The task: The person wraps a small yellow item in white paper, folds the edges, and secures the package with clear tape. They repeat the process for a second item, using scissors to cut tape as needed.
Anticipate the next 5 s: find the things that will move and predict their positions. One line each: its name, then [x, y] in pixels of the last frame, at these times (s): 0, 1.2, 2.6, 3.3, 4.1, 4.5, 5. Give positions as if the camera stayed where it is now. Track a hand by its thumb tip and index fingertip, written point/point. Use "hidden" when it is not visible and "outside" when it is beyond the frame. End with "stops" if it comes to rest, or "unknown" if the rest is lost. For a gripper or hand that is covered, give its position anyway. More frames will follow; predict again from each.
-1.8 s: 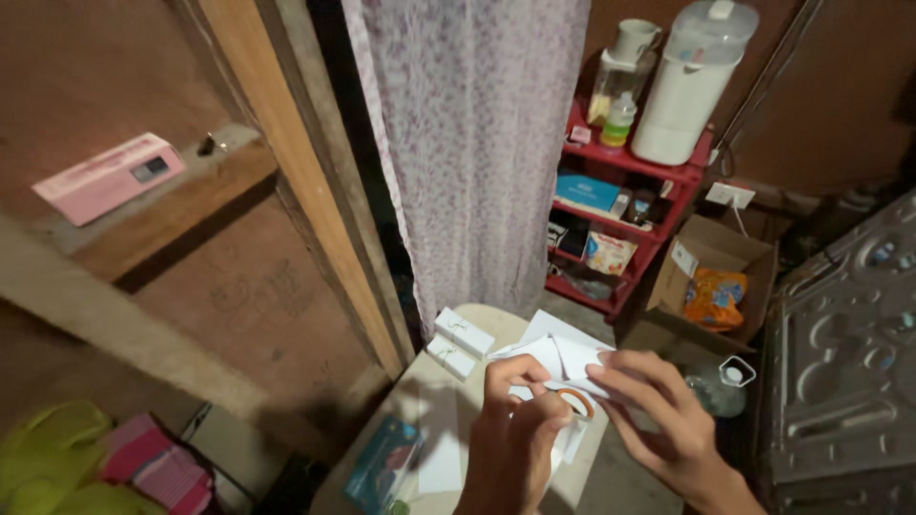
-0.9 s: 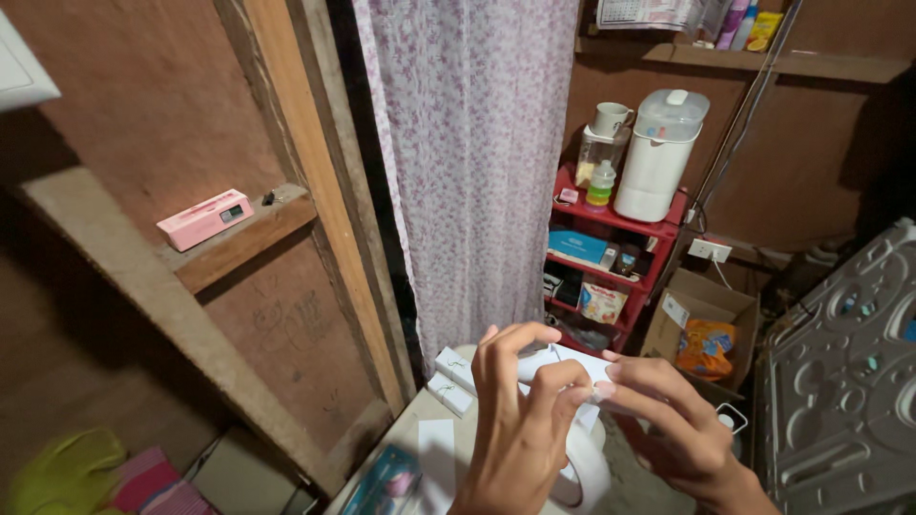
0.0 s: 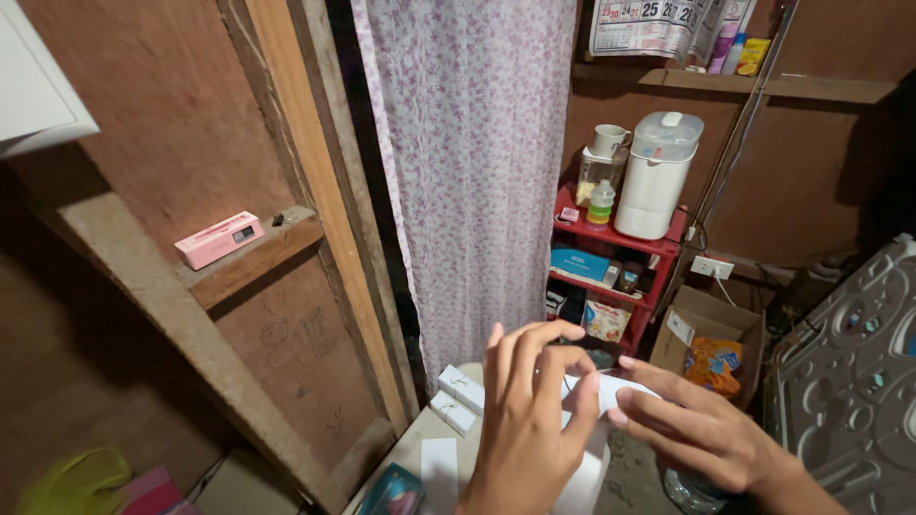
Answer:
small white paper-wrapped package: [608, 392] [567, 406] [552, 419] [545, 417] [504, 504] [509, 513] outside
roll of clear tape: [581, 479] [560, 481] [563, 474] [561, 473] outside outside outside
orange-handled scissors: hidden hidden hidden hidden [544, 447] [564, 440] outside
left hand: [590, 381]/[578, 364] [577, 436]/[565, 363] [542, 431]/[549, 419] [546, 441]/[538, 424] outside/[494, 514] outside outside
right hand: [640, 431]/[623, 402] [608, 437]/[606, 419] [546, 468]/[540, 432] [550, 460]/[543, 437] [556, 468]/[560, 445] [585, 460]/[583, 440] outside

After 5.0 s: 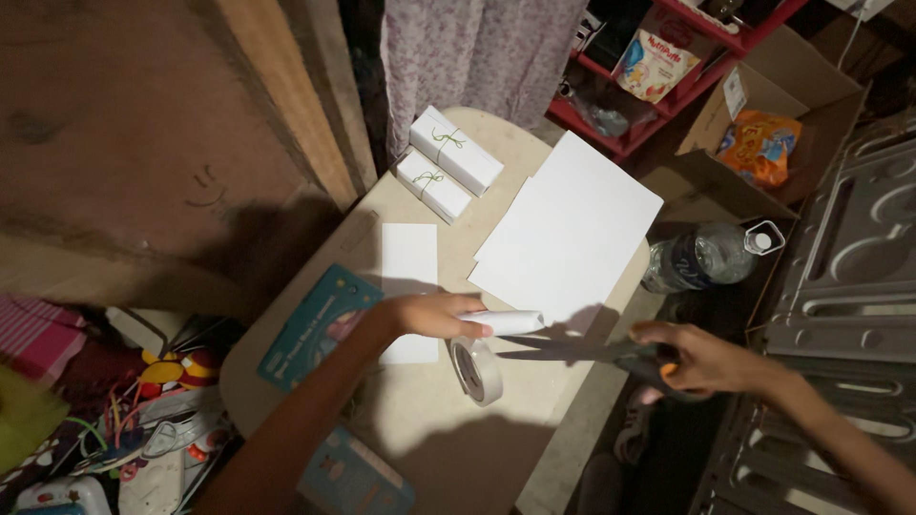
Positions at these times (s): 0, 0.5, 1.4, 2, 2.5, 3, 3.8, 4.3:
small white paper-wrapped package: [498, 322] [504, 333] [460, 314] [472, 342] [509, 344] [540, 371] [566, 377] [564, 376]
orange-handled scissors: [608, 353] [569, 339] [545, 272] stops
left hand: [488, 332]/[487, 320] [494, 343]/[492, 328] [454, 325]/[478, 329] [468, 355]/[474, 341] [497, 368]/[510, 338] [517, 348]/[548, 336] [557, 356]/[594, 354] [543, 355]/[543, 304]
right hand: [644, 401]/[625, 339] [630, 355]/[594, 313] [563, 305]/[572, 281] [564, 367]/[557, 335] [532, 374]/[536, 331] [548, 399]/[532, 358] [560, 399]/[545, 360] [552, 402]/[551, 355]

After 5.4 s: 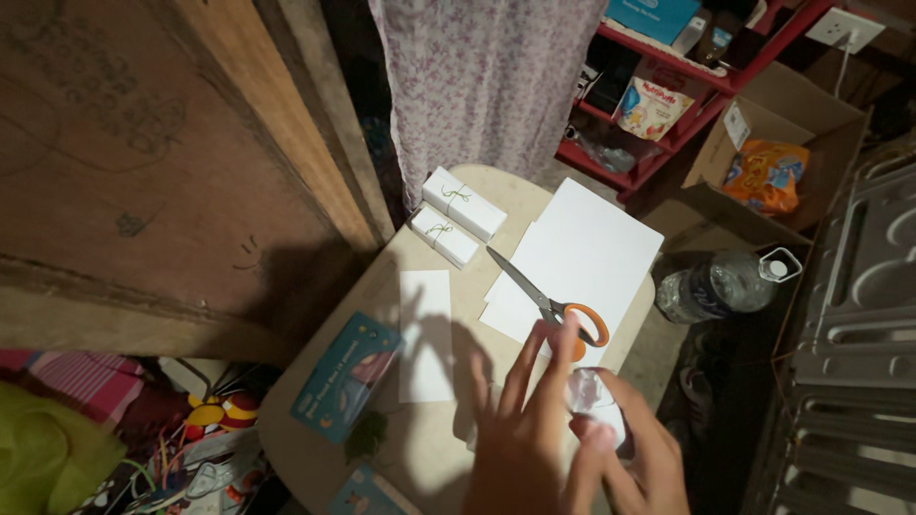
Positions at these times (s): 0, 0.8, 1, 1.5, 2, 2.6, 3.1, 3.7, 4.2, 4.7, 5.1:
small white paper-wrapped package: [595, 408] [570, 393] [582, 374] [567, 394] [595, 408] [599, 447] [594, 440] [586, 451] [593, 479] [603, 489] [580, 460]
left hand: [602, 432]/[564, 336] [500, 346]/[526, 312] [543, 404]/[521, 349] [556, 386]/[544, 353] [588, 376]/[599, 366] [579, 438]/[619, 394] [575, 430]/[595, 388] [566, 420]/[577, 388] [582, 432]/[593, 400] [600, 486]/[596, 432] [583, 457]/[568, 392]
right hand: [587, 429]/[591, 379] [562, 376]/[546, 355] [600, 336]/[560, 339] [608, 391]/[602, 354] [595, 438]/[586, 401] [622, 439]/[581, 442] [592, 413]/[566, 436] [585, 456]/[552, 440] [588, 465]/[562, 451] [592, 466]/[582, 438] [575, 394]/[547, 435]

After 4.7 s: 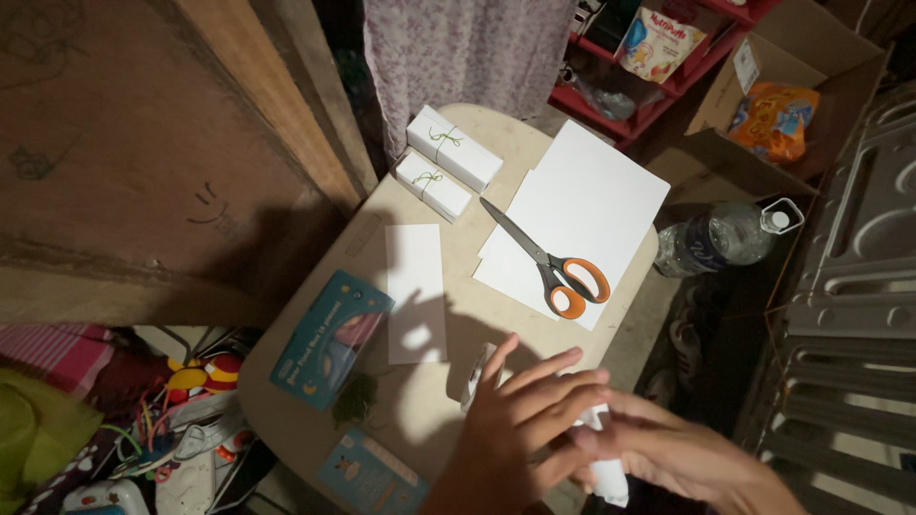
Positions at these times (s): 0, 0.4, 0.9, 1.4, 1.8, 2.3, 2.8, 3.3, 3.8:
small white paper-wrapped package: [603, 452] [581, 425] [565, 397] [564, 397] [528, 412] [443, 340] [420, 374] [466, 340] [452, 343]
roll of clear tape: [477, 376] [477, 376] [477, 376] [477, 376] [477, 376] [477, 376] [441, 348] [547, 320] [544, 369]
left hand: [601, 449]/[598, 396] [583, 421]/[569, 355] [595, 445]/[554, 322] [603, 461]/[545, 328] [569, 444]/[507, 358] [471, 361]/[433, 320] [459, 405]/[393, 345] [499, 368]/[459, 311] [579, 450]/[571, 352]
right hand: [589, 428]/[578, 398] [574, 357]/[544, 397] [563, 341]/[541, 374] [562, 343]/[542, 379] [536, 392]/[518, 420] [500, 380]/[508, 325] [479, 344]/[483, 337] [591, 356]/[587, 341] [611, 367]/[583, 345]

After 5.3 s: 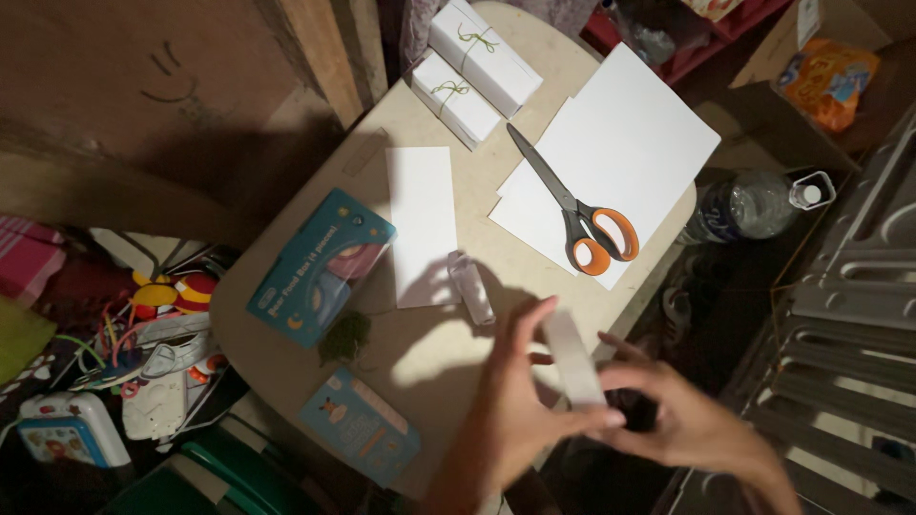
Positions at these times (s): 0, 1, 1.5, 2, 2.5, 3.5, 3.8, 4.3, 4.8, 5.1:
roll of clear tape: [572, 365] [612, 346] [625, 343] [666, 329] [648, 349] [614, 378] [609, 378] [611, 381] [615, 401] [632, 432]
left hand: [604, 424]/[547, 310] [614, 397]/[599, 363] [658, 410]/[631, 308] [642, 458]/[658, 417] [654, 413]/[658, 350] [589, 390]/[594, 377] [582, 376]/[579, 375] [585, 385]/[587, 380] [598, 407]/[600, 391] [597, 448]/[604, 439]
right hand: [611, 442]/[587, 398] [607, 425]/[591, 393] [625, 417]/[611, 391] [663, 417]/[655, 397] [636, 435]/[620, 403] [616, 366]/[644, 385] [608, 361]/[626, 384] [611, 363]/[622, 386] [633, 366]/[642, 394] [653, 444]/[635, 378]

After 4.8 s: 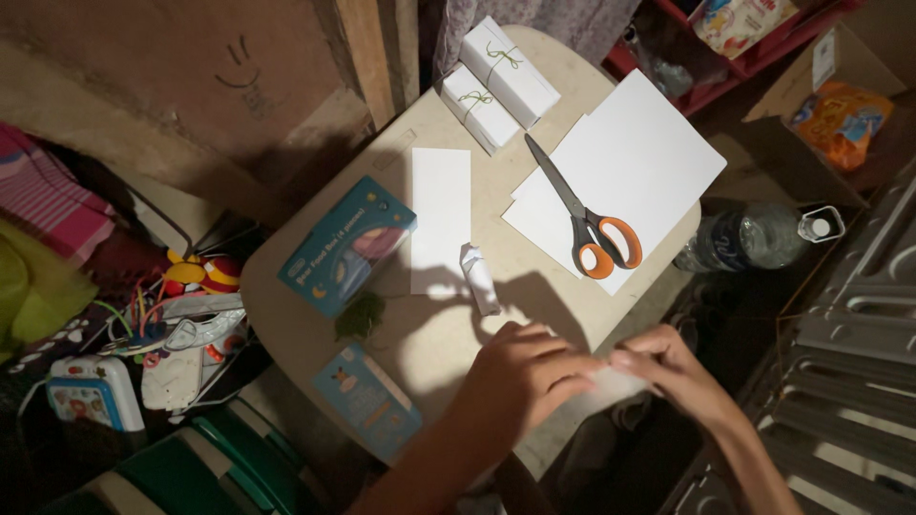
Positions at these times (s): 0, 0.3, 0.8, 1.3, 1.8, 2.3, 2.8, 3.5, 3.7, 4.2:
roll of clear tape: [607, 386] [621, 420] [614, 392] [573, 355] [547, 345] [545, 335] [561, 322] [547, 320] [540, 300] [540, 300]
orange-handled scissors: [581, 215] [581, 215] [581, 215] [581, 215] [581, 215] [583, 212] [722, 288] [669, 299] [671, 286] [613, 206]
left hand: [590, 387]/[593, 372] [587, 426]/[595, 417] [576, 390]/[565, 376] [571, 313]/[565, 279] [568, 292]/[567, 284] [585, 300]/[577, 299] [586, 302]/[580, 301] [588, 301]/[589, 297] [550, 273]/[547, 265] [492, 312]/[468, 279]
right hand: [625, 359]/[632, 388] [641, 438]/[627, 375] [631, 333]/[641, 375] [575, 345]/[553, 347] [558, 338]/[555, 342] [582, 245]/[593, 222] [744, 343]/[729, 272] [693, 323]/[674, 268] [687, 310]/[679, 262] [630, 239]/[636, 208]

